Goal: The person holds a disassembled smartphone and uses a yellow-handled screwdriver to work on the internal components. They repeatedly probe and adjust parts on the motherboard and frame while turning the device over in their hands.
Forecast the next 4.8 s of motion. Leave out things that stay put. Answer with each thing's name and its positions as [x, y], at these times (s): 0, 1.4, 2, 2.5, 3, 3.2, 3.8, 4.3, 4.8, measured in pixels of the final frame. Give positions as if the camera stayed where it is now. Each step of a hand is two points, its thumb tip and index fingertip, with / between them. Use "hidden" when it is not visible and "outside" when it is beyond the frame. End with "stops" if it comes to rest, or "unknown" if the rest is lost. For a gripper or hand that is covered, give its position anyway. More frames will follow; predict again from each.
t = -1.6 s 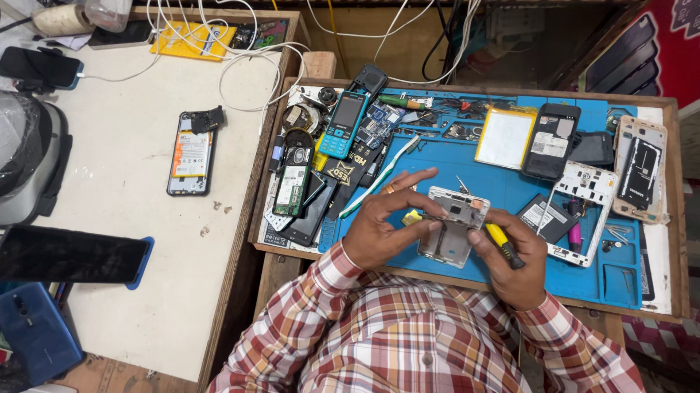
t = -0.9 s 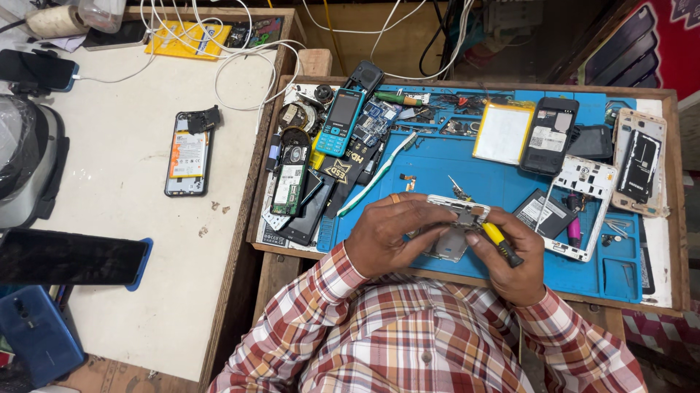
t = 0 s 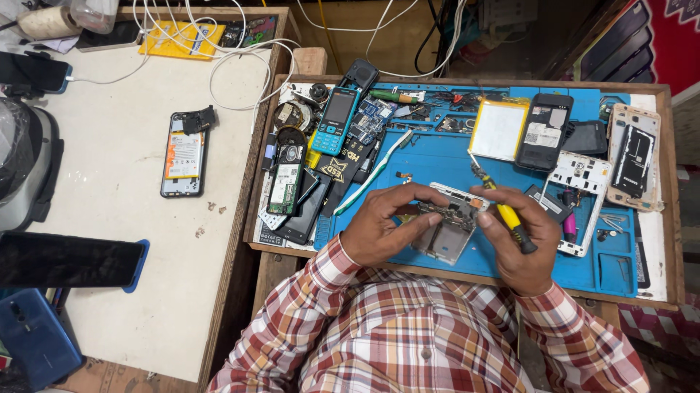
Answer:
white disassembled smartphone with green motherboard: [451, 225] [445, 235] [444, 237] [444, 233] [441, 235] [443, 233] [441, 228] [443, 230] [446, 233]
yellow and black screwdriver: [504, 205] [502, 203] [499, 204] [498, 206] [503, 205] [502, 204] [490, 207] [491, 214] [492, 215]
left hand: [435, 219]/[444, 201] [436, 199]/[442, 180] [435, 200]/[441, 175] [442, 219]/[453, 199] [437, 210]/[438, 174] [434, 208]/[439, 172] [427, 206]/[432, 177] [426, 205]/[438, 189] [432, 214]/[439, 199]
right hand: [485, 218]/[486, 198] [480, 205]/[485, 184] [480, 210]/[483, 187] [483, 207]/[479, 192] [484, 210]/[485, 193] [485, 207]/[484, 191] [474, 211]/[472, 195] [473, 219]/[474, 202] [473, 222]/[476, 201]

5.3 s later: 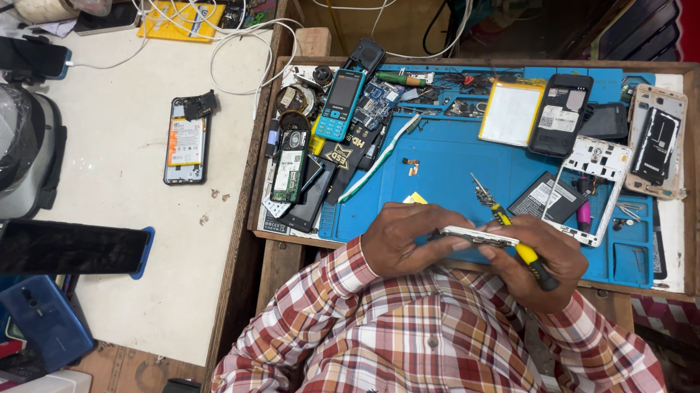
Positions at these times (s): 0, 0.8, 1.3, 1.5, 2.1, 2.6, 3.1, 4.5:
white disassembled smartphone with green motherboard: [475, 237] [464, 231] [464, 224] [462, 223] [465, 233] [484, 246] [481, 241] [457, 238]
yellow and black screwdriver: [516, 237] [501, 214] [502, 206] [495, 206] [507, 217] [521, 239] [517, 238] [498, 220]
left hand: [459, 246]/[466, 225] [448, 196]/[458, 184] [445, 193]/[458, 183] [443, 196]/[453, 193] [457, 223]/[460, 202] [464, 252]/[473, 234] [465, 244]/[472, 225] [450, 221]/[455, 204]
right hand: [484, 245]/[495, 227] [481, 214]/[475, 219] [483, 202]/[477, 200] [480, 207]/[473, 203] [492, 222]/[493, 211] [496, 246]/[499, 233] [489, 245]/[496, 229] [482, 227]/[481, 214]

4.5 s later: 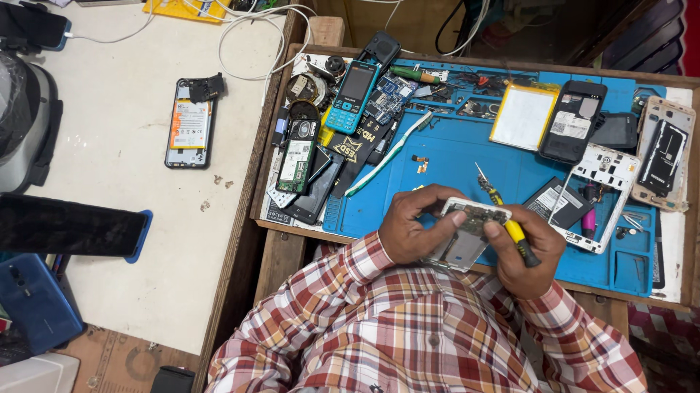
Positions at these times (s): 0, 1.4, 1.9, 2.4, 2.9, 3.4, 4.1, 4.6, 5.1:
white disassembled smartphone with green motherboard: [466, 234] [468, 233] [469, 236] [474, 231] [469, 222] [488, 207] [481, 210] [477, 221] [488, 229]
yellow and black screwdriver: [507, 218] [512, 220] [517, 210] [523, 205] [506, 208] [530, 202] [521, 208] [516, 209] [513, 205]
left hand: [461, 216]/[468, 200] [463, 203]/[472, 199] [463, 194]/[468, 194] [467, 208]/[472, 206] [460, 195]/[469, 194] [457, 195]/[462, 186] [453, 194]/[459, 186] [447, 197]/[452, 201] [454, 208]/[459, 210]
right hand: [492, 224]/[491, 211] [500, 225]/[499, 214] [504, 205]/[495, 206] [509, 198]/[501, 198] [489, 206]/[482, 204] [514, 196]/[510, 194] [502, 202]/[500, 198] [499, 205]/[493, 209] [506, 200]/[489, 195]

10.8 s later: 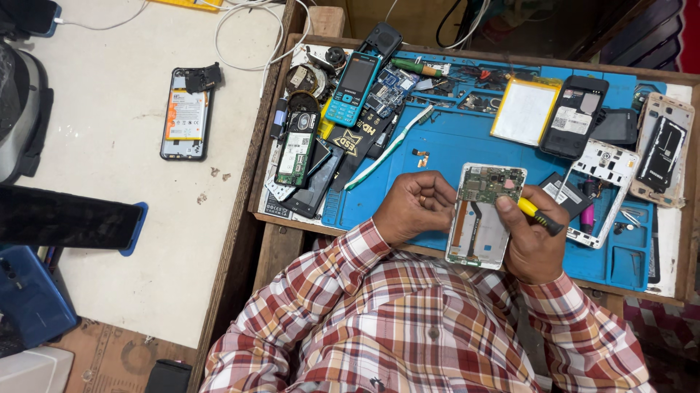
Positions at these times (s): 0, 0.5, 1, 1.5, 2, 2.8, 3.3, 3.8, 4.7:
white disassembled smartphone with green motherboard: [485, 215] [485, 221] [487, 220] [485, 219] [481, 213] [479, 213] [477, 213] [470, 220] [463, 223]
yellow and black screwdriver: [521, 202] [514, 200] [516, 200] [515, 201] [514, 195] [515, 197] [513, 197] [506, 202] [498, 207]
left hand: [456, 216]/[455, 202] [454, 206]/[460, 206] [454, 204]/[460, 206] [456, 203]/[459, 206] [454, 197]/[458, 198] [455, 204]/[461, 194] [455, 205]/[457, 198] [450, 194]/[452, 196] [460, 206]/[468, 188]
right hand: [502, 200]/[497, 194] [507, 198]/[499, 192] [509, 198]/[500, 194] [508, 198]/[498, 193] [505, 191]/[494, 186] [507, 192]/[499, 187] [505, 193]/[496, 188] [494, 200]/[483, 196] [479, 206]/[473, 205]

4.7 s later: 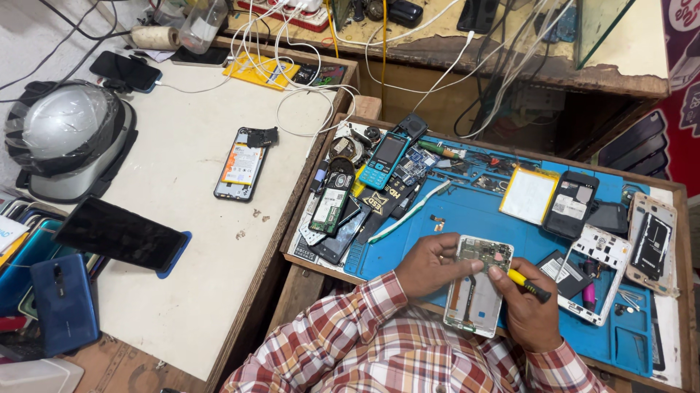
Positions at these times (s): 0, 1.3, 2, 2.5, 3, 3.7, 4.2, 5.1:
white disassembled smartphone with green motherboard: [478, 285] [481, 279] [480, 277] [469, 250] [483, 238] [477, 233] [498, 272] [477, 258]
yellow and black screwdriver: [512, 274] [521, 275] [522, 275] [506, 277] [518, 275] [552, 280] [545, 271] [504, 300]
left hand: [476, 267]/[484, 252] [475, 257]/[469, 266] [472, 255]/[478, 258] [452, 228]/[455, 239] [472, 250]/[479, 249] [461, 244]/[465, 242] [483, 275]/[490, 262] [461, 239]/[470, 234]
right hand: [494, 271]/[489, 271] [509, 266]/[498, 271] [507, 266]/[497, 274] [491, 274]/[480, 276] [505, 269]/[495, 270] [553, 282]/[547, 259] [526, 267]/[529, 255] [495, 292]/[492, 274]

